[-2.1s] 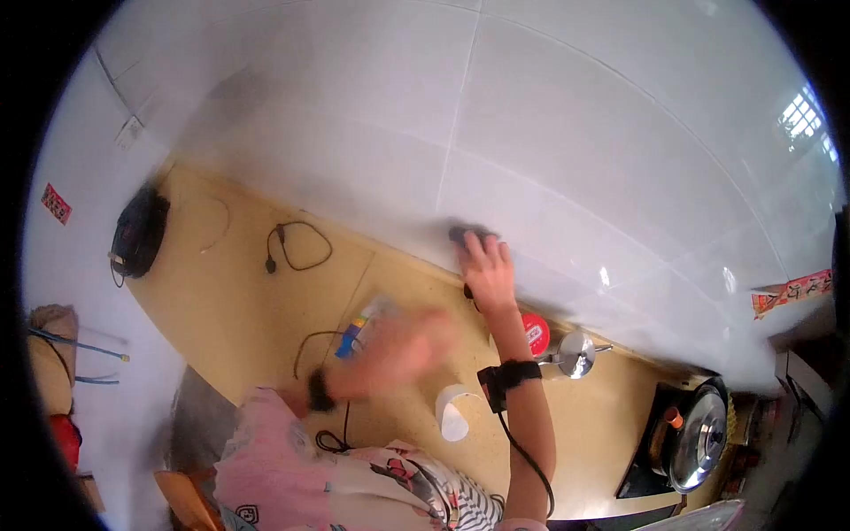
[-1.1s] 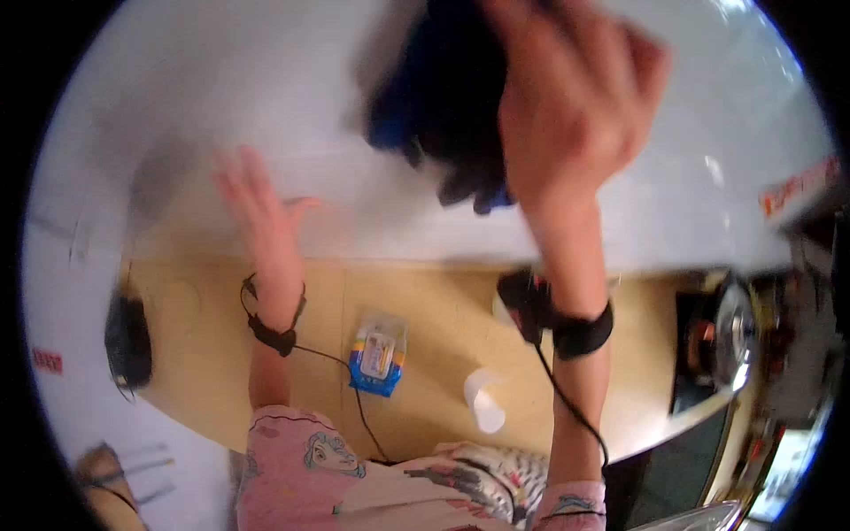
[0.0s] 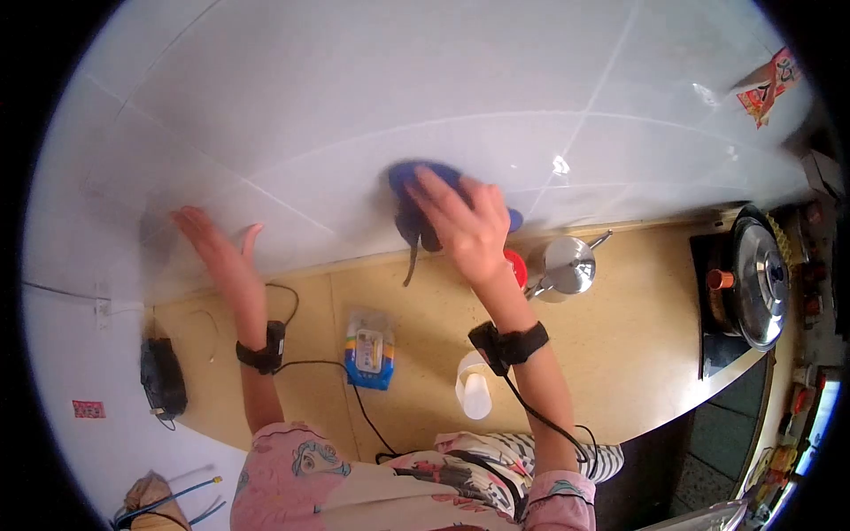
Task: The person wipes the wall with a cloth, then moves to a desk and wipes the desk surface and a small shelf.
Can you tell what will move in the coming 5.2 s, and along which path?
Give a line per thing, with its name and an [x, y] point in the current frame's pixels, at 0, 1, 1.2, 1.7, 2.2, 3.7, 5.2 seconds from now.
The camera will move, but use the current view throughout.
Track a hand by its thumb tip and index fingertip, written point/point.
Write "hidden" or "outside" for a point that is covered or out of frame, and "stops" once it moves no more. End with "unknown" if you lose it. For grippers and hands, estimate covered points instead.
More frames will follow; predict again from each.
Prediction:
dark blue cloth: [422, 206] [447, 167] [450, 162] [448, 135] [392, 166] [428, 187] [466, 216]
left hand: [253, 215]/[189, 199] [302, 111]/[228, 87] [405, 167]/[383, 136] [309, 161]/[193, 119] [314, 167]/[212, 121] [318, 170]/[220, 124] unknown
right hand: [429, 199]/[420, 182] [481, 175]/[460, 137] [477, 158]/[460, 124] [461, 142]/[456, 124] [410, 172]/[408, 159] [441, 188]/[429, 167] [474, 219]/[460, 200]

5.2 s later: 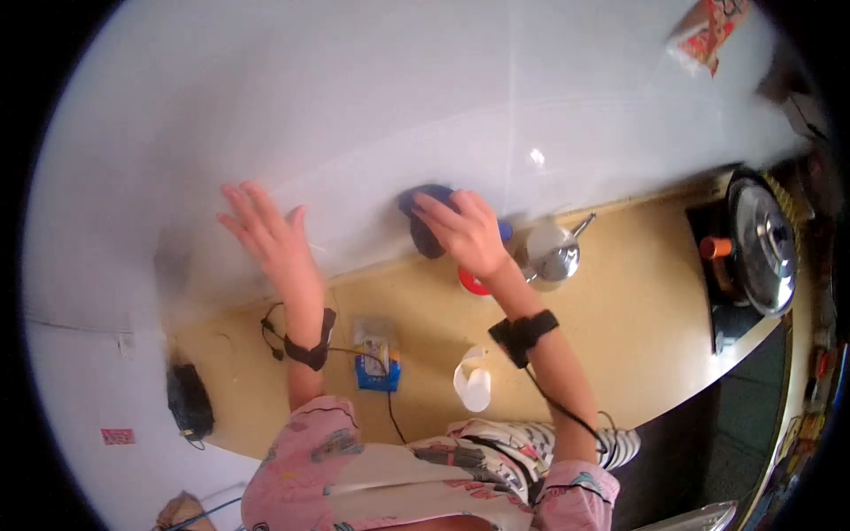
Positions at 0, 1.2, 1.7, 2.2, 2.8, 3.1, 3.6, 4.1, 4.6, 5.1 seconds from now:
dark blue cloth: [429, 219] [487, 203] [502, 208] [492, 228] [439, 188] [539, 79] [483, 149] [492, 137] [505, 120] [495, 135]
right hand: [438, 221]/[421, 205] [498, 211]/[484, 188] [504, 214]/[504, 213] [507, 212]/[488, 201] [476, 151]/[450, 135] [595, 24]/outside [519, 108]/[500, 79] [530, 91]/[514, 69] [528, 107]/[515, 74] [519, 122]/[507, 99]

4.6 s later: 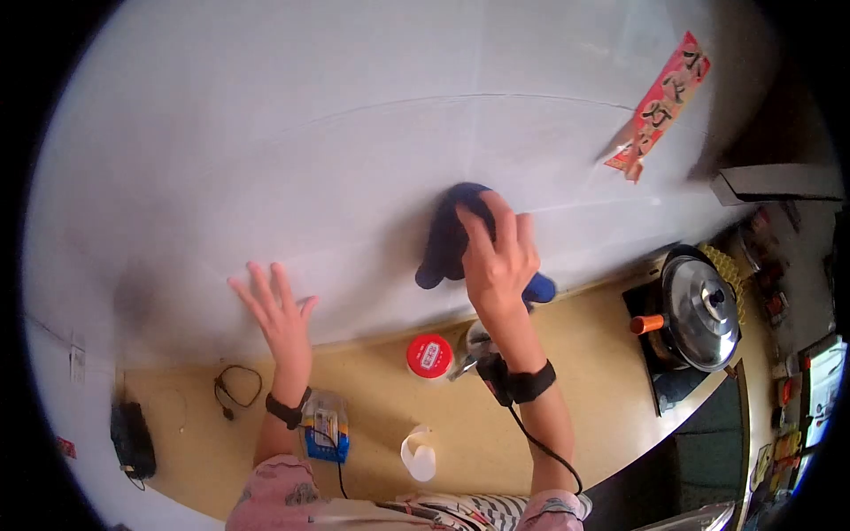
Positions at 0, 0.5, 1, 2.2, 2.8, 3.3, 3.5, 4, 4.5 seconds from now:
dark blue cloth: [454, 236] [446, 246] [443, 257] [505, 187] [475, 204] [485, 218] [490, 190] [371, 234] [523, 250]
left hand: [316, 294]/[275, 257] [318, 295]/[277, 257] [321, 296]/[279, 257] [333, 295]/[283, 261] [335, 292]/[287, 260] [336, 293]/[285, 261] [337, 295]/[284, 262] [330, 293]/[268, 268] [338, 296]/[292, 264]
right hand: [473, 226]/[465, 201] [465, 236]/[457, 219] [463, 256]/[455, 230] [553, 161]/[545, 133] [514, 184]/[493, 160] [524, 182]/[515, 161] [546, 132]/[528, 109] [395, 231]/[380, 210] [540, 237]/[537, 222]

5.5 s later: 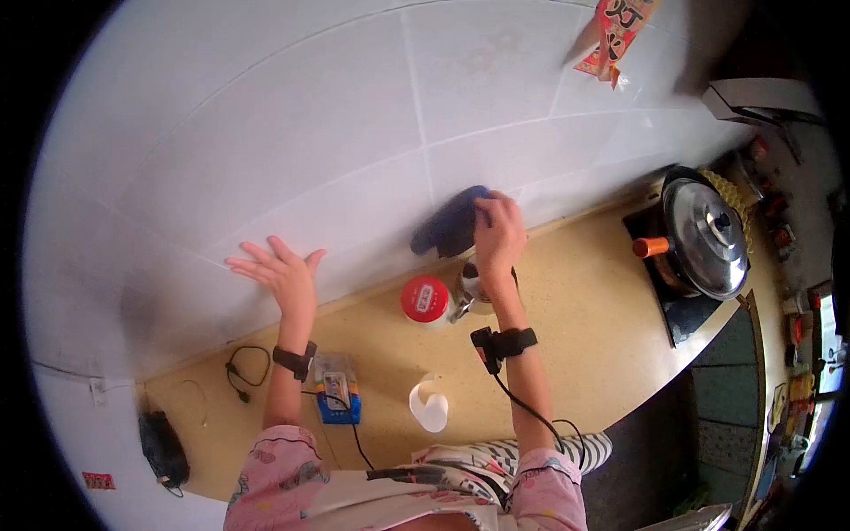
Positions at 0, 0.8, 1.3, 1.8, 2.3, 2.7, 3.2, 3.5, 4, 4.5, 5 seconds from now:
dark blue cloth: [452, 223] [473, 225] [479, 226] [442, 226] [428, 223] [430, 225] [437, 216] [482, 235] [421, 232] [417, 226] [422, 216]
right hand: [484, 205]/[482, 196] [504, 202]/[507, 193] [503, 202]/[505, 193] [464, 215]/[466, 203] [456, 213]/[453, 200] [436, 217]/[437, 203] [450, 204]/[455, 191] [513, 210]/[519, 202] [432, 225]/[420, 215] [433, 220]/[422, 208] [437, 209]/[429, 195]

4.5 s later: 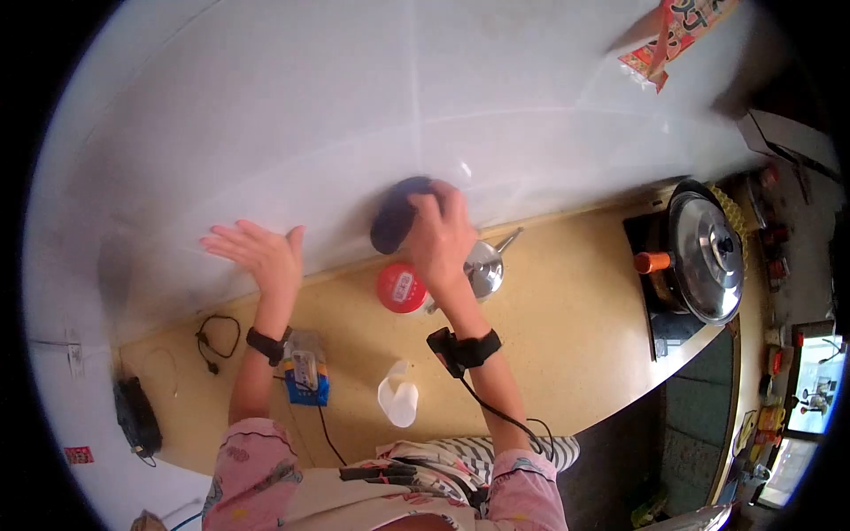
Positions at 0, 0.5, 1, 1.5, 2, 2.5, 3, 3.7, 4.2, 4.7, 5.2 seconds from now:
dark blue cloth: [401, 212] [408, 204] [419, 203] [452, 174] [453, 165] [447, 198] [460, 133] [464, 326] [558, 491] outside [633, 525]
right hand: [421, 207]/[410, 193] [427, 196]/[419, 180] [439, 192]/[429, 178] [479, 157]/[474, 137] [478, 150]/[473, 131] [483, 165]/[484, 152] [476, 124]/[474, 109] [477, 296]/[474, 282] [559, 493]/[567, 498] outside outside

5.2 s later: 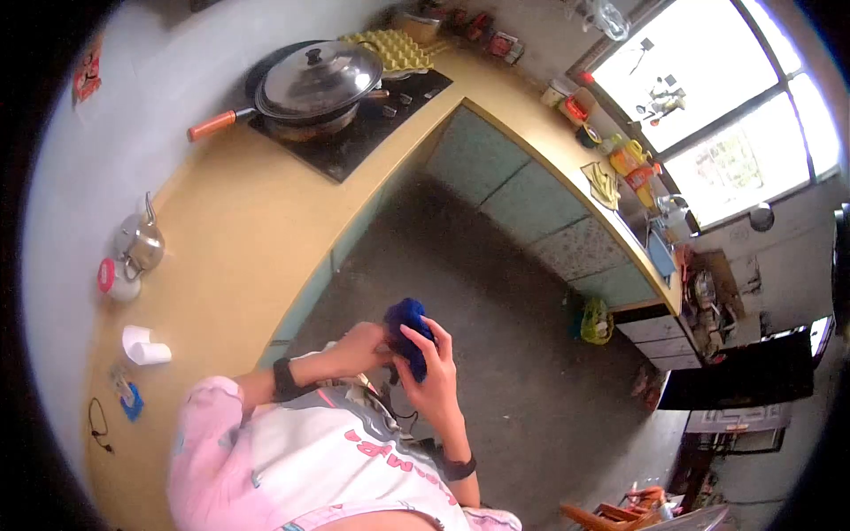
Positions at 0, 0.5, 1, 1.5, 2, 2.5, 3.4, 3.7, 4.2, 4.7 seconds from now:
dark blue cloth: [406, 332] [442, 291] [501, 318] [567, 288] [613, 321] [662, 330] [697, 389] [697, 400] [707, 414] [713, 424]
left hand: [395, 358]/[397, 343] [440, 309]/[434, 295] [503, 328]/[493, 325] [569, 298]/[563, 293] [613, 326]/[608, 321] [662, 333]/[659, 328] [699, 387]/[698, 383] [698, 395]/[698, 395] [707, 411]/[707, 410] [712, 422]/[712, 421]
right hand: [400, 353]/[410, 323] [473, 310]/[478, 280] [578, 342]/[577, 332] [631, 327]/[629, 320] [666, 348]/[666, 343] [680, 353]/[679, 349] [695, 393]/[693, 392] [696, 405]/[695, 404] [706, 419]/[707, 414] [713, 427]/[714, 425]

